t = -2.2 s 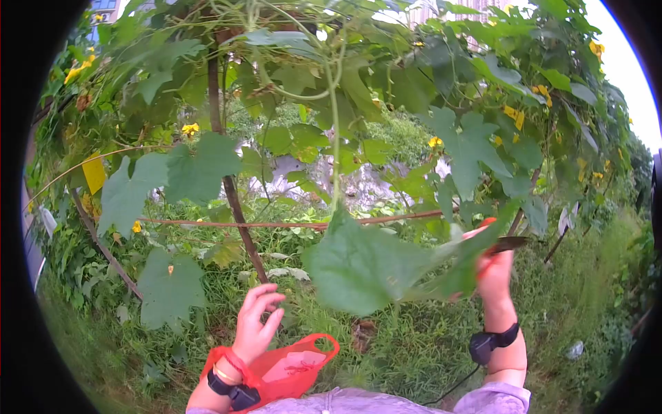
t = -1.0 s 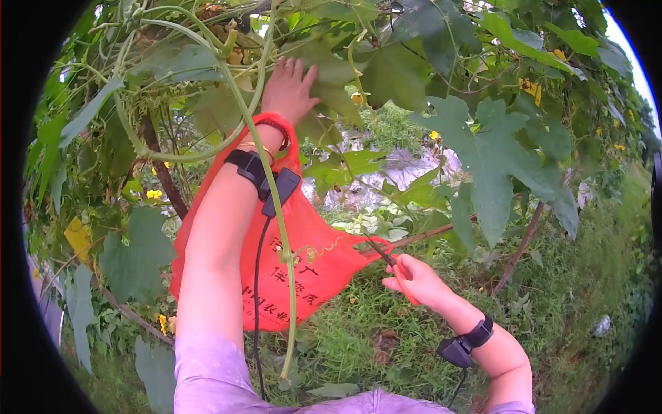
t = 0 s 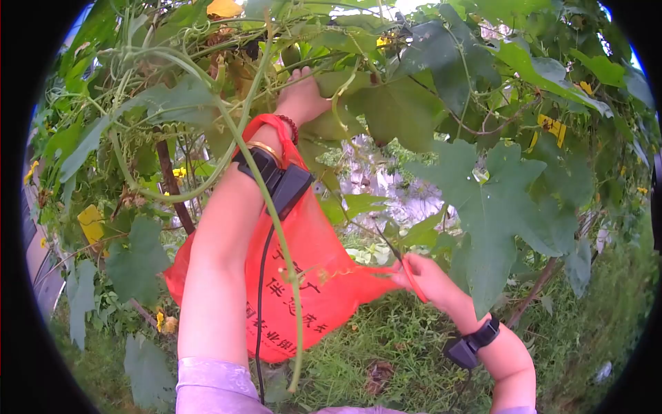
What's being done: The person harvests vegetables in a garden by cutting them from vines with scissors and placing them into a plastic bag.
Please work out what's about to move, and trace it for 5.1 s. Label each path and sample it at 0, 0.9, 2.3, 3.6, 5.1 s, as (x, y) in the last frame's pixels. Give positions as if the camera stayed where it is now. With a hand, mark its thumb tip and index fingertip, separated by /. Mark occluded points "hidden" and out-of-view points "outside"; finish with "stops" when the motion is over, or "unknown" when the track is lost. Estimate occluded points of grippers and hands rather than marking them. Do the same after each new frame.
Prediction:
red-handled scissors: (404, 265) (402, 270) (423, 289) (366, 161) (358, 100)
red plastic bag: (295, 279) (294, 266) (308, 268) (277, 303) (299, 286)
leafy vine cutting: hidden hidden hidden (331, 109) (326, 93)
left hand: (333, 101)/(314, 69) (330, 97)/(308, 66) (315, 79)/(307, 74) (328, 191)/(335, 183) (337, 110)/(303, 86)
right hand: (391, 278)/(395, 271) (391, 283)/(394, 278) (407, 303)/(411, 292) (372, 169)/(391, 170) (352, 99)/(380, 101)

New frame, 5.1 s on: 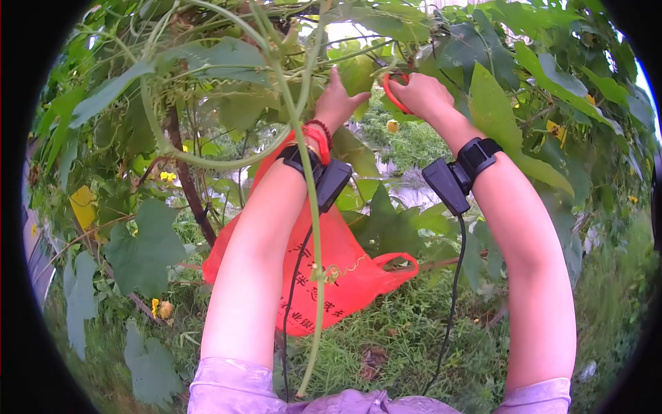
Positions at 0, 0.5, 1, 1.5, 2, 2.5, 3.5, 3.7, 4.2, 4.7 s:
red-handled scissors: (390, 87) (389, 81) (388, 85) (409, 199) (457, 96) (437, 121) (450, 245) (446, 291) (404, 344) (314, 282)
red plastic bag: (316, 269) (317, 269) (318, 269) (324, 311) (309, 339) (343, 308) (354, 340) (308, 372) outside outside
leafy vine cutting: (354, 77) (356, 73) (362, 76) (374, 225) (380, 222) (371, 221) (376, 235) (322, 314) (223, 347) (269, 367)
left hand: (365, 94)/(330, 67) (361, 94)/(337, 71) (363, 89)/(352, 76) (342, 241)/(345, 228) (354, 216)/(354, 208) (342, 218)/(339, 211) (337, 244)/(333, 228) (282, 328)/(279, 319) (222, 381)/(222, 377) (289, 367)/(272, 356)
right hand: (387, 85)/(410, 91) (387, 84)/(407, 91) (389, 79)/(397, 90) (416, 210)/(427, 204) (456, 104)/(474, 106) (446, 136)/(457, 132) (449, 253)/(448, 254) (442, 297)/(443, 297) (399, 348)/(401, 347) (310, 284)/(307, 292)

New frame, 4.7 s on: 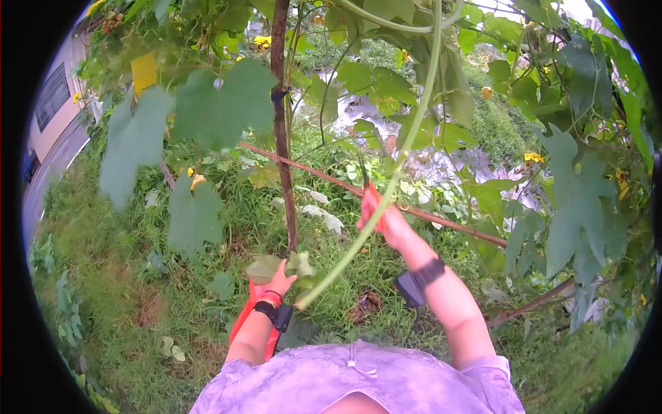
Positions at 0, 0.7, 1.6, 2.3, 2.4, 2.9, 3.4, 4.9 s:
red-handled scissors: (371, 196) (370, 115) (442, 273) (555, 312) (562, 324) (639, 289) hidden (635, 282)
red plastic bag: (251, 323) (233, 348) (283, 308) (360, 342) (374, 348) (448, 367) (492, 355) (534, 394)
dull green lobed leaf: hidden (272, 329) (315, 297) (394, 337) (407, 342) (475, 364) (483, 353) (548, 378)
left hand: (296, 276)/(285, 259) (251, 309)/(254, 304) (299, 296)/(304, 294) (364, 328)/(364, 324) (388, 329)/(389, 323) (479, 341)/(485, 335) (493, 330)/(495, 324) (563, 336)/(570, 320)
right hand: (368, 195)/(359, 203) (366, 107)/(362, 124) (426, 280)/(444, 277) (552, 312)/(545, 314) (558, 326)/(552, 327) (633, 295)/(631, 298) unknown

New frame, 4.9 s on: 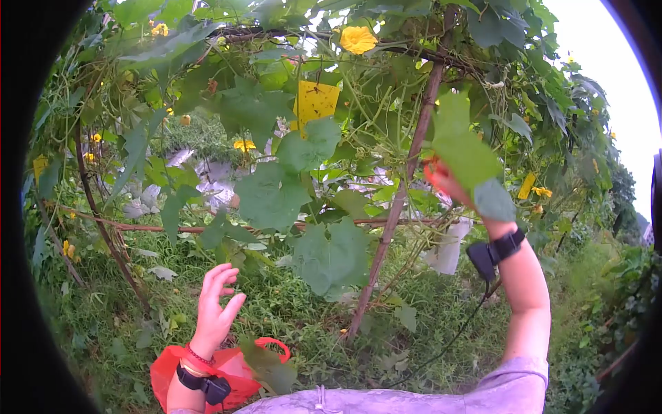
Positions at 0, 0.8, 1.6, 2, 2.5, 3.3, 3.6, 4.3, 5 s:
red-handled scissors: (431, 171) (393, 259) (371, 217) (339, 190) (213, 87) (192, 116) (177, 126) (197, 172) (335, 188)
red plastic bag: (212, 378) (205, 298) (202, 300) (163, 286) (125, 257) (99, 289) (88, 308) (150, 303) (220, 326)
dull green lobed leaf: (267, 367) (265, 311) (260, 301) (220, 291) (180, 234) (128, 286) (134, 322) (188, 287) (270, 321)
flat green gourd leaf: (171, 47) (171, 47) (171, 47) (171, 47) (139, 64) (93, 212) hidden hidden hidden
left hand: (243, 298)/(236, 272) (258, 166)/(246, 133) (268, 218)/(253, 174) (186, 134)/(181, 103) (118, 84)/(116, 80) (84, 226)/(82, 215) (126, 235)/(106, 205) (145, 269)/(144, 256) (232, 293)/(237, 279)
right hand: (432, 168)/(433, 151) (398, 265)/(407, 256) (371, 241)/(379, 219) (338, 216)/(346, 190) (221, 104)/(229, 79) (198, 123)/(201, 104) (179, 126)/(181, 109) (204, 177)/(216, 164) (335, 208)/(353, 191)

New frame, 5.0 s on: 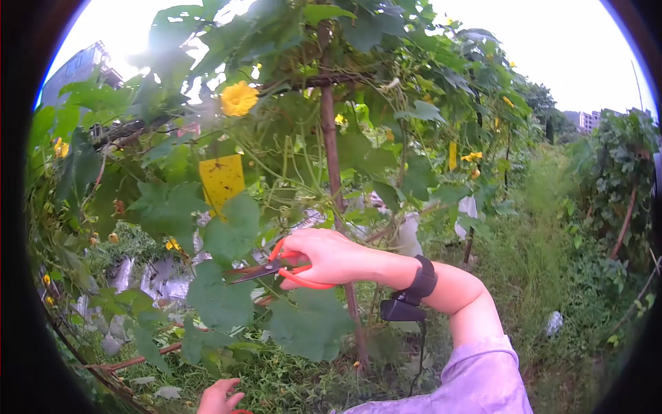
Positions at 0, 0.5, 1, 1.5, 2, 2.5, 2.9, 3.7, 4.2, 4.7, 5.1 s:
red-handled scissors: (277, 267) (422, 341) (455, 338) (481, 333) (501, 328) (475, 292) (469, 286) (497, 237) (484, 223) (472, 217) (465, 220)
red plastic bag: outside (308, 409) (420, 365) (468, 342) (467, 306) (456, 282) (449, 291) (481, 247) (467, 248) (460, 252) (466, 260)
dull green lobed leaf: (289, 401) (355, 383) (477, 358) (523, 341) (510, 301) (490, 272) (471, 280) (479, 235) (479, 241) (472, 241) (473, 247)
vine shoot with lobed leaves: hidden hidden (453, 201) (453, 201) (453, 201) (453, 201) (453, 201) (453, 201) (449, 204) (450, 208) (444, 214)
left hand: (241, 394)/(237, 380) (401, 401)/(406, 392) (520, 370)/(518, 374) (544, 360)/(551, 360) (538, 312)/(544, 310) (524, 273)/(524, 271) (462, 260)/(458, 260) (464, 219)/(458, 220) (448, 207)/(441, 207) (448, 214)/(444, 203) (447, 219)/(442, 214)
right hand: (287, 286)/(295, 260) (420, 344)/(423, 341) (460, 378)/(463, 377) (505, 358)/(510, 358) (503, 325)/(507, 324) (476, 293)/(481, 291) (469, 287)/(473, 287) (498, 241)/(498, 244) (486, 224)/(485, 231) (472, 217)/(473, 226) (466, 219)/(467, 229)

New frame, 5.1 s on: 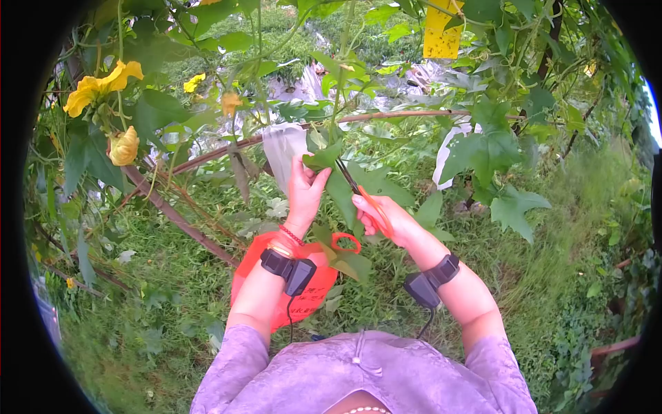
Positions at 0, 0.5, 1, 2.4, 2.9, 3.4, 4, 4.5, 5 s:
red-handled scissors: (361, 193) (344, 190) (350, 196) (443, 203) (482, 250) (491, 215) (496, 219) (479, 226) (440, 222)
red plastic bag: (290, 279) (293, 272) (276, 275) (391, 261) (405, 243) (357, 274) (347, 304) (287, 325) (268, 320)
dull green lobed leaf: (346, 259) (344, 254) (337, 254) (446, 287) (454, 269) (434, 297) (429, 304) (362, 322) (325, 310)
vine shoot with lobed leaves: (327, 155) (319, 159) (333, 162) (471, 133) (429, 158) (434, 185) (423, 195) (405, 206) (405, 206)
left hand: (328, 170)/(315, 155) (315, 176)/(304, 161) (325, 184)/(322, 172) (473, 172)/(489, 139) (427, 159)/(413, 137) (442, 187)/(437, 166) (428, 250)/(438, 231) (349, 295)/(348, 292) (326, 290)/(321, 281)
right hand: (355, 197)/(358, 215) (338, 195)/(346, 212) (342, 198)/(345, 215) (437, 184)/(430, 184) (485, 237)/(466, 234) (492, 220)/(482, 238) (489, 219)/(488, 234) (472, 225)/(471, 237) (418, 238)/(430, 232)

